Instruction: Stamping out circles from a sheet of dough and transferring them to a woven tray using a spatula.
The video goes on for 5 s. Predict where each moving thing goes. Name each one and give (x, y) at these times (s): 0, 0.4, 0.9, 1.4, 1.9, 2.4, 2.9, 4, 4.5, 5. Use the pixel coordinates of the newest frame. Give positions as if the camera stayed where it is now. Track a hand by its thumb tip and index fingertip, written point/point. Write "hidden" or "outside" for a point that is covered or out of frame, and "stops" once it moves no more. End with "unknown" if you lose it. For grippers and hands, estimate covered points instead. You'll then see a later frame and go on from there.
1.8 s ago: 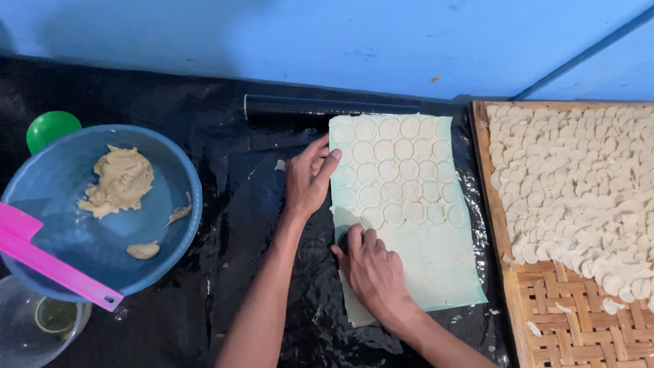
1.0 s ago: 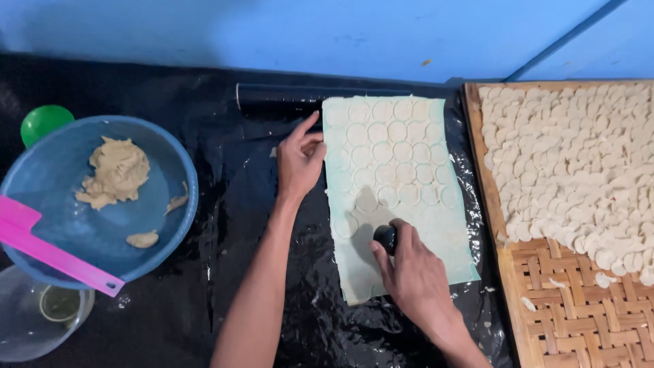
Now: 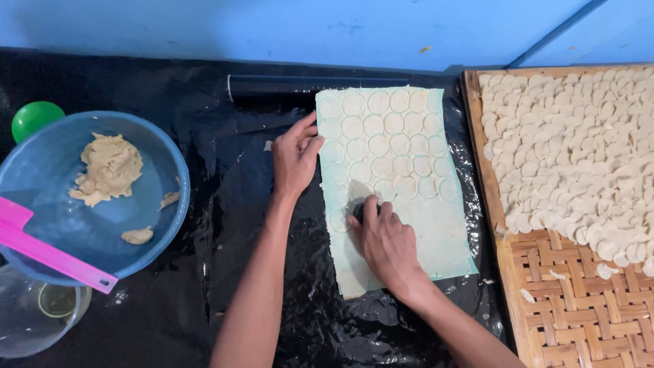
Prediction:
small black round cutter: (363, 213) (404, 219) (387, 208) (386, 209) (416, 209) (409, 206) (443, 218) (428, 202) (462, 207) (455, 205)
green mat with dough sheet: (391, 188) (393, 190) (392, 189) (390, 189) (389, 190) (386, 189) (384, 188) stops
left hand: (320, 137)/(317, 111) (322, 137)/(320, 111) (321, 138)/(319, 111) (319, 137)/(318, 111) (320, 138)/(320, 114) (315, 137)/(316, 113) (312, 122)/(312, 122) stops
right hand: (349, 219)/(373, 203) (393, 228)/(413, 206) (375, 211)/(401, 209) (375, 216)/(394, 203) (404, 217)/(426, 198) (398, 208)/(422, 205) (434, 220)/(453, 210) (419, 205)/(443, 203) (448, 214)/(472, 195) (444, 205)/(469, 205)

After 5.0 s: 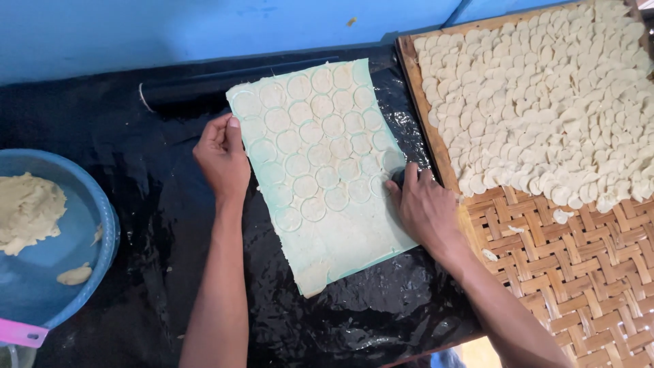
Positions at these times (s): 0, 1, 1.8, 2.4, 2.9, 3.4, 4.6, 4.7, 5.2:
small black round cutter: (400, 179) (336, 221) (290, 219) (304, 245) (303, 241) (322, 221) (324, 205) (335, 216) (325, 229)
green mat with dough sheet: (324, 174) (319, 152) stops
left hand: (234, 120)/(237, 119) (221, 121)/(233, 105) (233, 124)/(234, 110) stops
right hand: (388, 181)/(413, 176) (324, 230)/(345, 204) (280, 231)/(302, 211) (296, 260)/(311, 230) (295, 252)/(317, 230) (310, 232)/(332, 210) (312, 212)/(334, 195) (324, 226)/(343, 201) (316, 238)/(339, 220)

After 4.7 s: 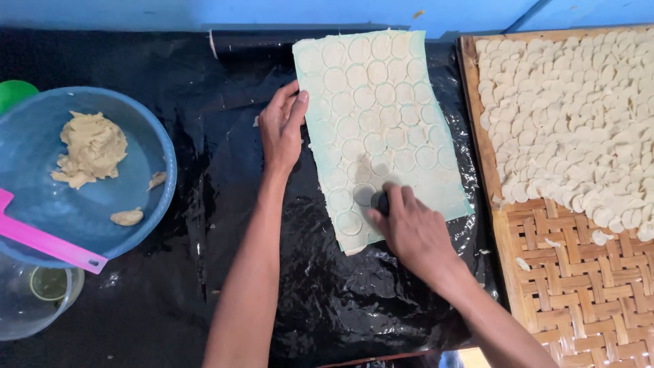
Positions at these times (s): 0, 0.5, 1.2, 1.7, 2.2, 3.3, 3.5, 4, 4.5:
small black round cutter: (381, 201) (366, 213) (371, 208) (390, 188) (380, 185) (388, 209) (385, 207) (391, 198) (403, 180)
left hand: (303, 94)/(302, 85) (300, 93)/(302, 81) (300, 105)/(300, 80) (302, 108)/(300, 78) stops
right hand: (370, 208)/(390, 188) (357, 220)/(382, 207) (360, 217)/(380, 205) (379, 201)/(396, 175) (369, 194)/(390, 174) (379, 220)/(399, 204) (377, 216)/(398, 200) (382, 203)/(400, 196) (392, 190)/(414, 169)

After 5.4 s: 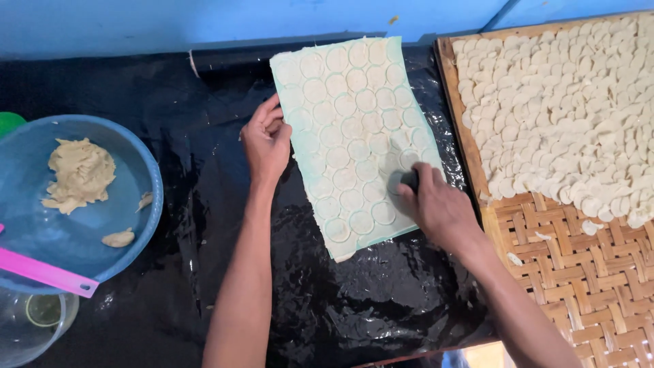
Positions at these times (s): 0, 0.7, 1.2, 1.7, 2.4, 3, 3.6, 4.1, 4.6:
small black round cutter: (411, 181) (405, 205) (429, 186) (419, 178) (441, 207) (431, 208) (473, 197) (439, 178) (432, 181)
left hand: (288, 123)/(281, 93) (289, 122)/(283, 91) (292, 122)/(285, 92) (290, 123)/(284, 94) (291, 126)/(286, 95) (290, 126)/(286, 95) (286, 129)/(280, 96) (282, 134)/(274, 102) (279, 138)/(271, 107)
right hand: (401, 186)/(418, 170) (394, 213)/(414, 201) (419, 191)/(439, 173) (407, 181)/(435, 176) (430, 215)/(450, 196) (418, 214)/(444, 205) (461, 194)/(478, 193) (426, 188)/(446, 169) (421, 185)/(443, 179)

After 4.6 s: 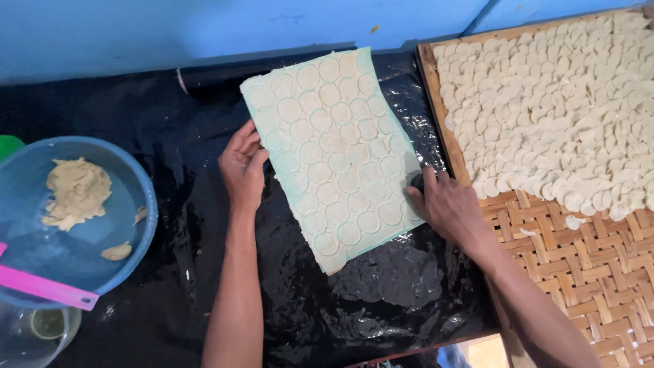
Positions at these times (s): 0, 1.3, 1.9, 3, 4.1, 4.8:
small black round cutter: (418, 183) hidden (394, 109) stops
green mat with dough sheet: (334, 156) (320, 172) (342, 174) (313, 164) stops
pink spatula: (31, 285) outside (256, 204) (303, 158) (292, 152) (290, 156)
left hand: (265, 149)/(256, 119) (256, 192)/(235, 154) (270, 201)/(271, 190) (216, 157)/(240, 142) stops
right hand: (409, 187)/(431, 180) (3, 288)/(17, 263) (314, 244)/(307, 241) (329, 191)/(326, 170) (322, 186)/(318, 168) (318, 188)/(314, 168)

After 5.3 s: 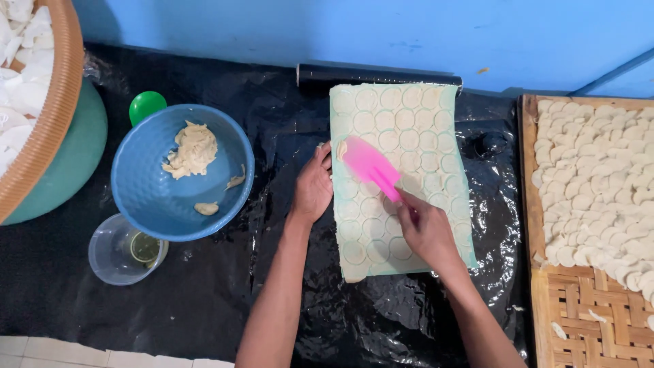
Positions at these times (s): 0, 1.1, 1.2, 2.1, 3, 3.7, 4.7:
green mat with dough sheet: (400, 181) (429, 209) (439, 216) (480, 291) (487, 292) (493, 296) (487, 296)
pink spatula: (376, 171) (628, 312) (628, 320) outside (518, 282) (500, 262) (595, 324)
small dough round: (343, 149) (619, 262) (616, 271) (620, 278) hidden hidden hidden
small dough round: hidden (475, 237) (475, 237) (475, 237) (475, 237) (475, 237) (587, 277)
left hand: (316, 151)/(338, 141) (377, 186)/(385, 174) (388, 192)/(395, 180) (419, 250)/(428, 242) (412, 252)/(430, 241) (418, 257)/(434, 239) (414, 256)/(435, 244)
right hand: (401, 204)/(399, 187) (632, 363)/(632, 352) outside/(638, 366) outside (534, 340)/(541, 312) (520, 318)/(524, 296) outside/(597, 367)

